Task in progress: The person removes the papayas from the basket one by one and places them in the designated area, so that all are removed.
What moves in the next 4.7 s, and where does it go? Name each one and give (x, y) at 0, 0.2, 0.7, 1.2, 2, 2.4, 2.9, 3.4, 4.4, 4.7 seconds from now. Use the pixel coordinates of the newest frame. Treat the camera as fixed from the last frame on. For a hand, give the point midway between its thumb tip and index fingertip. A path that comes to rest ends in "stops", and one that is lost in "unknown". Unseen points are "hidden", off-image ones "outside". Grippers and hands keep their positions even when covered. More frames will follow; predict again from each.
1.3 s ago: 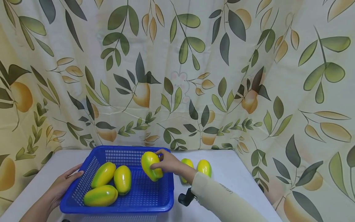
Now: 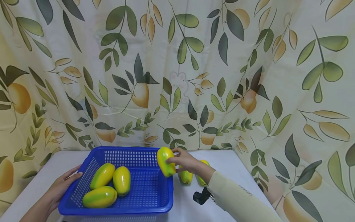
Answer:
yellow-green papaya: (166, 162) (169, 161) (175, 160) (186, 160) (203, 162) (211, 164) (218, 166) (220, 170) (221, 174) (221, 174)
right hand: (175, 156) (178, 156) (185, 155) (195, 155) (213, 158) (221, 159) (227, 162) (230, 166) (231, 170) (231, 170)

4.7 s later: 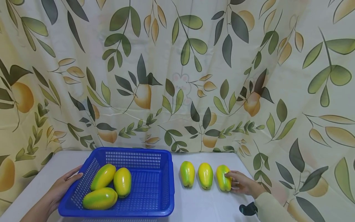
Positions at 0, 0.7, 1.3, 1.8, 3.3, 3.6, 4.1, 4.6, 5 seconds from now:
right hand: (233, 173) (235, 172) (240, 167) (229, 158) (153, 158) (151, 158) (142, 163) (135, 168) (132, 171)

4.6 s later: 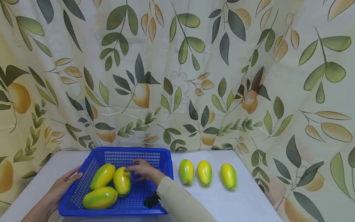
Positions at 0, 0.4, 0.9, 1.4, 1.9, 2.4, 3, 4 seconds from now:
yellow-green papaya: (122, 181) (122, 181) (122, 181) (122, 182) (122, 182) (122, 182) (127, 177) (139, 176)
right hand: (135, 167) (132, 170) (131, 173) (130, 175) (130, 175) (131, 176) (135, 171) (148, 170)

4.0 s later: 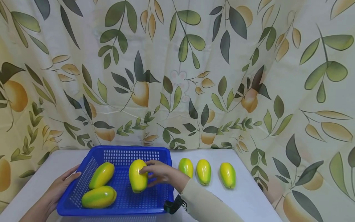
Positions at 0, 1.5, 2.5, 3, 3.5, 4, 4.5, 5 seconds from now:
yellow-green papaya: (138, 176) (166, 178) (185, 187) (188, 194) (190, 197) (191, 200) stops
right hand: (147, 169) (176, 169) (196, 178) (199, 185) (201, 189) stops

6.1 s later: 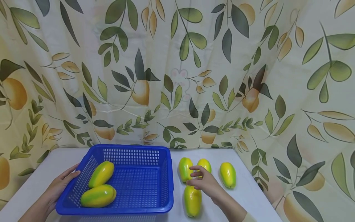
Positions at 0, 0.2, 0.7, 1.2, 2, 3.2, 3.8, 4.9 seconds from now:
right hand: (194, 175) (180, 169) (141, 169) (121, 174) (111, 185) (107, 191) stops

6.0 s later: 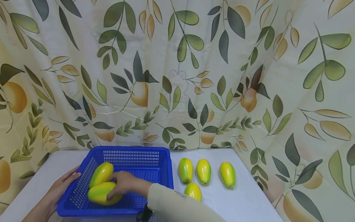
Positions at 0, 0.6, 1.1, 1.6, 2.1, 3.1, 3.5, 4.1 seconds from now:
yellow-green papaya: (105, 193) (109, 192) (118, 187) (129, 181) (134, 181) (145, 183) (151, 183) (161, 182)
right hand: (114, 189) (118, 188) (128, 184) (137, 179) (143, 178) (156, 179) (161, 179) (171, 179)

